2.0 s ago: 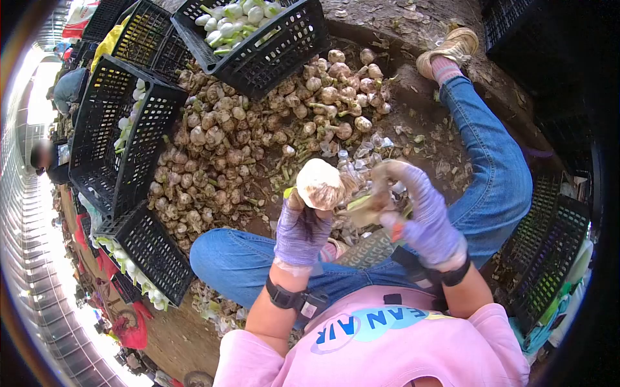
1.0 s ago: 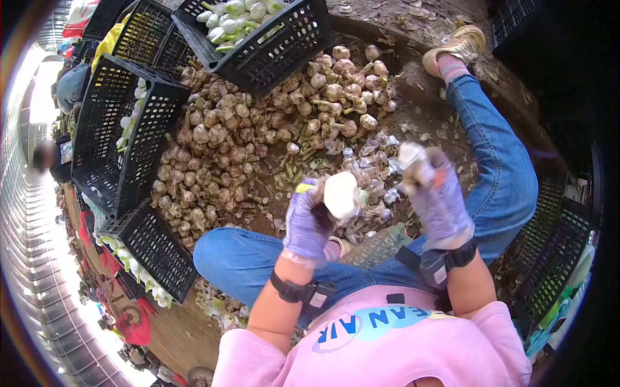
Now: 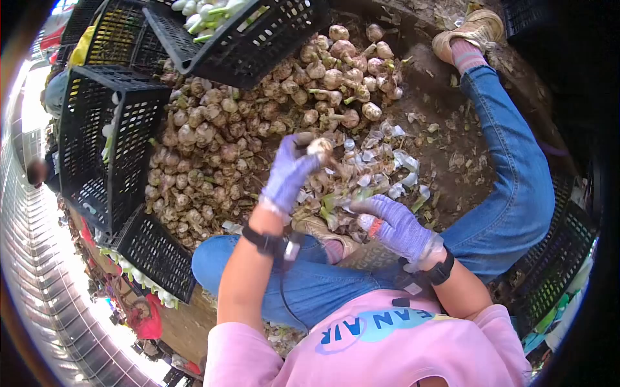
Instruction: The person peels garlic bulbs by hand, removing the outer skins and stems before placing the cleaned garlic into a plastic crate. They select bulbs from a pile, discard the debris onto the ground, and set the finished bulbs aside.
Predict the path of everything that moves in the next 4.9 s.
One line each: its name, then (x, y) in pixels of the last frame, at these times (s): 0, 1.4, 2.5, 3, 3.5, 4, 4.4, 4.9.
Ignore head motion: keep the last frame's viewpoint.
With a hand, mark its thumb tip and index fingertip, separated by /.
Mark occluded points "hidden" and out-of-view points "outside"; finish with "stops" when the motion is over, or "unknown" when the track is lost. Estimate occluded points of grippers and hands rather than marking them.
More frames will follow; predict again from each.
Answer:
small garlic bulb with thin green stem: (320, 150) (362, 246) (348, 234) (358, 222) (362, 215) (357, 222) (298, 155) hidden
left hand: (328, 154)/(311, 136) (369, 283)/(351, 228) (337, 252)/(333, 241) (332, 238)/(341, 221) (349, 223)/(347, 216) (342, 237)/(337, 218) (302, 136)/(297, 135) (318, 149)/(320, 132)
right hand: (363, 222)/(355, 206) (385, 253)/(374, 232) (441, 212)/(426, 207) (371, 251)/(379, 231) (373, 244)/(381, 222) (414, 194)/(412, 189) (391, 207)/(390, 206) (380, 213)/(376, 192)

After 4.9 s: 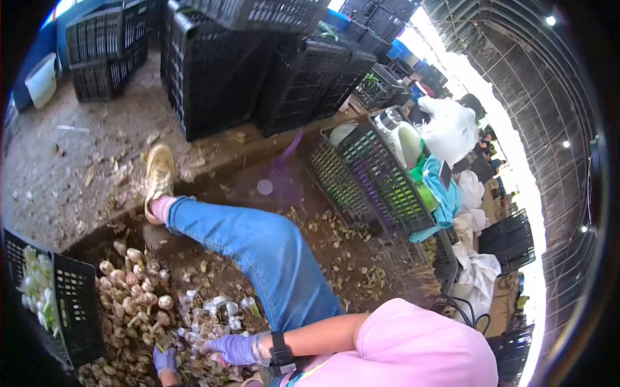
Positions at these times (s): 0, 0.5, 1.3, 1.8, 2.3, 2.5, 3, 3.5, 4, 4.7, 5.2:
left hand: (172, 351)/(162, 340) outside outside outside outside outside outside outside outside outside outside/(232, 385)
right hand: (216, 359)/(203, 352) outside/(229, 380) outside outside outside outside outside (223, 368)/(221, 365) outside outside outside/(228, 384)

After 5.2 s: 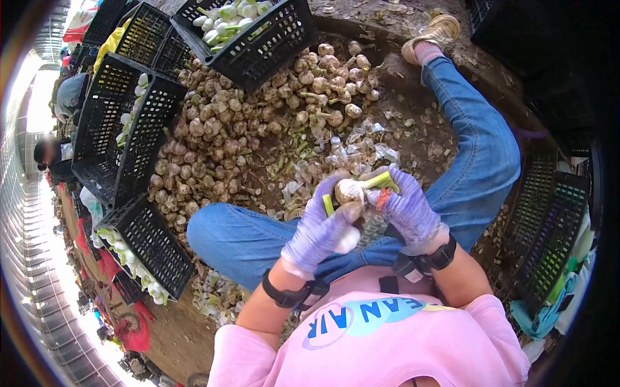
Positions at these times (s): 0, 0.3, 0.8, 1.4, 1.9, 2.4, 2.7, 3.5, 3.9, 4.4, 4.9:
small garlic bulb with thin green stem: (346, 239) (336, 235) (331, 228) (345, 236) (338, 245) (335, 241) (328, 233) (329, 232) (327, 233) (135, 187) hidden
garlic bulb with thick green stem: (349, 192) (342, 199) (340, 190) (347, 198) (349, 204) (347, 203) (350, 195) (347, 206) (343, 204) (134, 161) hidden
left hand: (357, 209)/(362, 191) (338, 202)/(341, 176) (323, 191)/(331, 167) (368, 220)/(344, 175) (351, 216)/(344, 180) (351, 220)/(344, 181) (333, 201)/(337, 174) (338, 211)/(334, 187) (327, 213)/(326, 191) (118, 156)/(125, 149) (252, 70)/(249, 59)
right hand: (366, 196)/(362, 187) (365, 206)/(359, 192) (378, 186)/(360, 178) (365, 195)/(360, 176) (376, 182)/(369, 180) (368, 203)/(363, 188) (373, 194)/(368, 186) (367, 211)/(369, 180) (397, 167)/(393, 163) (367, 188)/(371, 181) (360, 161)/(358, 153)

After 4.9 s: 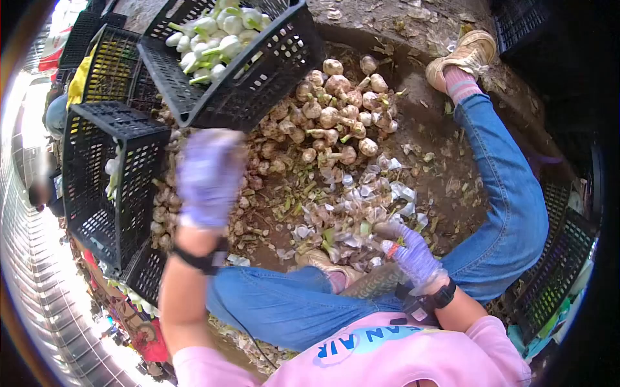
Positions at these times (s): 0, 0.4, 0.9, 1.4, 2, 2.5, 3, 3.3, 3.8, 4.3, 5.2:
garlic bulb with long pale stem: (330, 136) (331, 135) (351, 269) (358, 319) (357, 307) (359, 299) (357, 293) (353, 297) (358, 290) (358, 302) (359, 276)
left hand: (244, 152)/(237, 139) (337, 139)/(322, 130) (365, 288)/(347, 253) (367, 334)/(356, 304) (359, 330)/(353, 281) (361, 319)/(356, 274) (345, 293)/(353, 274) (336, 297)/(356, 275) (345, 296)/(345, 287) (360, 309)/(360, 303) (337, 281)/(344, 262)
right hand: (381, 248)/(379, 232) (377, 240)/(384, 212) (383, 274)/(376, 252) (379, 321)/(372, 298) (381, 314)/(373, 291) (376, 310)/(373, 290) (376, 296)/(373, 286) (390, 293)/(362, 285) (410, 273)/(399, 262) (373, 309)/(371, 296) (377, 296)/(387, 276)

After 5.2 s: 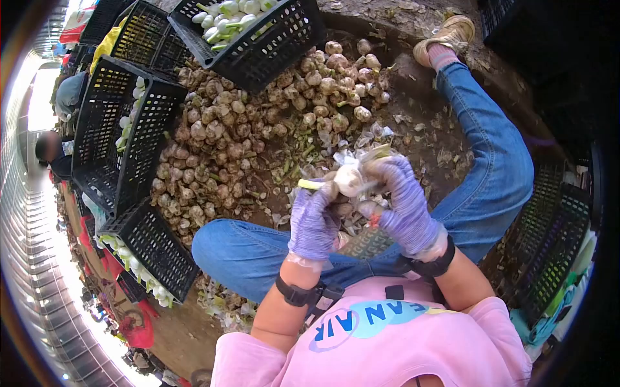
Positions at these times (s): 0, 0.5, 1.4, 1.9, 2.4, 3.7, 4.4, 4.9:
garlic bulb with long pale stem: (349, 180) (291, 161) (319, 165) (335, 248) (337, 247) (343, 227) (337, 230) (327, 225)
garlic bulb with short brownish stem: (309, 119) (309, 119) (335, 151) (352, 224) (355, 223) (355, 206) (357, 197) (328, 192)
left hand: (327, 185)/(334, 173) (278, 142)/(285, 142) (344, 156)/(332, 134) (365, 250)/(349, 205) (366, 248)/(353, 204) (366, 219)/(345, 181) (346, 211)/(347, 179) (308, 198)/(318, 174)
right hand: (368, 199)/(374, 170) (378, 177)/(377, 169) (373, 166)/(366, 152) (376, 222)/(364, 205) (377, 222)/(370, 202) (378, 213)/(377, 193) (408, 195)/(380, 188) (383, 215)/(384, 176)

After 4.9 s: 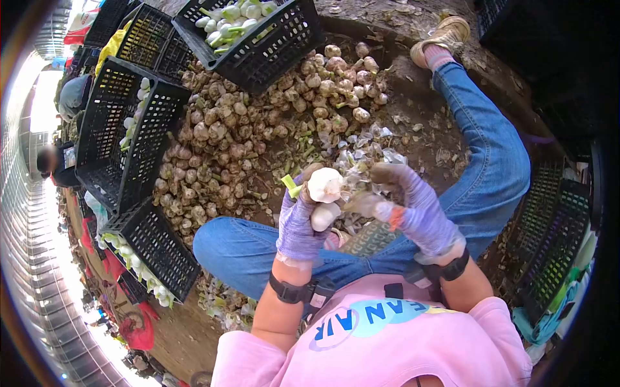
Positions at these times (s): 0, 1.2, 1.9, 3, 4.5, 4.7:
garlic bulb with dirty brown skin: (280, 131) (276, 127) (342, 151) (354, 211) (271, 159) (295, 161)
left hand: (306, 189)/(315, 168) (287, 134)/(274, 124) (336, 138)/(332, 134) (363, 227)/(350, 194) (268, 141)/(267, 143) (300, 149)/(292, 140)
right hand: (379, 204)/(378, 168) (354, 170)/(355, 168) (355, 173)/(356, 153) (372, 204)/(365, 197) (370, 185)/(362, 167) (368, 177)/(359, 167)

